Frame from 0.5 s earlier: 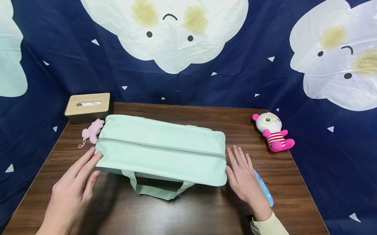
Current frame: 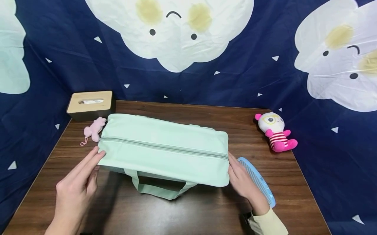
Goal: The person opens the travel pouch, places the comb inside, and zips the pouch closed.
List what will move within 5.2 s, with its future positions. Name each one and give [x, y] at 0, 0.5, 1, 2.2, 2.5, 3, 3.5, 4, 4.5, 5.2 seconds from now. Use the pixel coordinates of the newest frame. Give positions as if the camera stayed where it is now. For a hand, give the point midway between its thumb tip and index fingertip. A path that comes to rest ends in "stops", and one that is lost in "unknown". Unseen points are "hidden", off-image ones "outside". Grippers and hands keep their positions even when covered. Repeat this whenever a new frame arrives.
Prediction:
left hand: [94, 160] [95, 157] [95, 156] [94, 156] [92, 157] [92, 155] [88, 157] [86, 159] [87, 157] [89, 156]
right hand: [220, 157] [218, 159] [218, 164] [225, 163] [225, 164] [233, 164] [234, 166] [235, 166] [233, 163] [220, 166]

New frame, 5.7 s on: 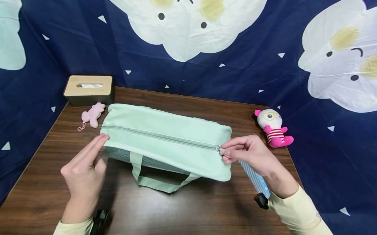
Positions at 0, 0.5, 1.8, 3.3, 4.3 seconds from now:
right hand: [219, 152] [210, 148] [195, 135] [155, 124] [133, 114]

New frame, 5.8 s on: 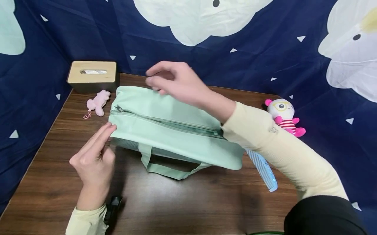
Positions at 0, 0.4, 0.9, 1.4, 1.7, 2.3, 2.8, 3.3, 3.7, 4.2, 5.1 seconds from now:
light blue comb: [263, 168] [263, 168] [263, 168] [261, 160] [261, 160] [265, 157] [268, 148] [271, 147] [271, 147] [253, 138] [214, 123]
right hand: [143, 79] [230, 95] [250, 141] [258, 165] [259, 167] [260, 166] [265, 158] [266, 155] [267, 154] [253, 145] [223, 132]

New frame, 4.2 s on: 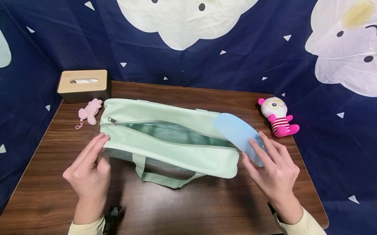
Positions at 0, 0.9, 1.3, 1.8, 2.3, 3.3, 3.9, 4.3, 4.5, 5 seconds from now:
light blue comb: [242, 139] [200, 126] [180, 125] [170, 124] [167, 125] [175, 138] stops
right hand: [246, 146] [214, 135] [196, 132] [188, 129] [183, 129] [147, 122] [108, 108] [106, 118] [109, 118] [111, 113]

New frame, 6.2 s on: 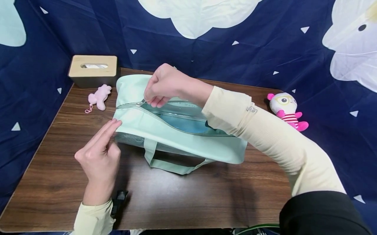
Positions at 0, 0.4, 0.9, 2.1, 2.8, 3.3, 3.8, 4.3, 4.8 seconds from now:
right hand: [141, 99] [146, 99] [150, 100] [161, 101] [165, 102] [167, 102] [171, 102] [174, 103] [177, 103]

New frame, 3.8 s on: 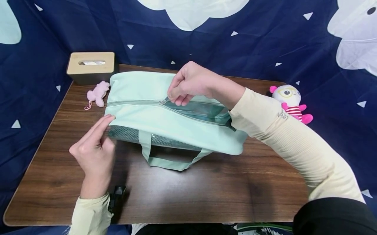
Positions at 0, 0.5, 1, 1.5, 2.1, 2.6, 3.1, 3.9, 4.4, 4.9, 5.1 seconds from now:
right hand: [164, 97] [168, 98] [171, 98] [176, 99] [181, 100] [187, 102] [193, 103] [201, 103] [206, 103] [211, 104] [213, 104]

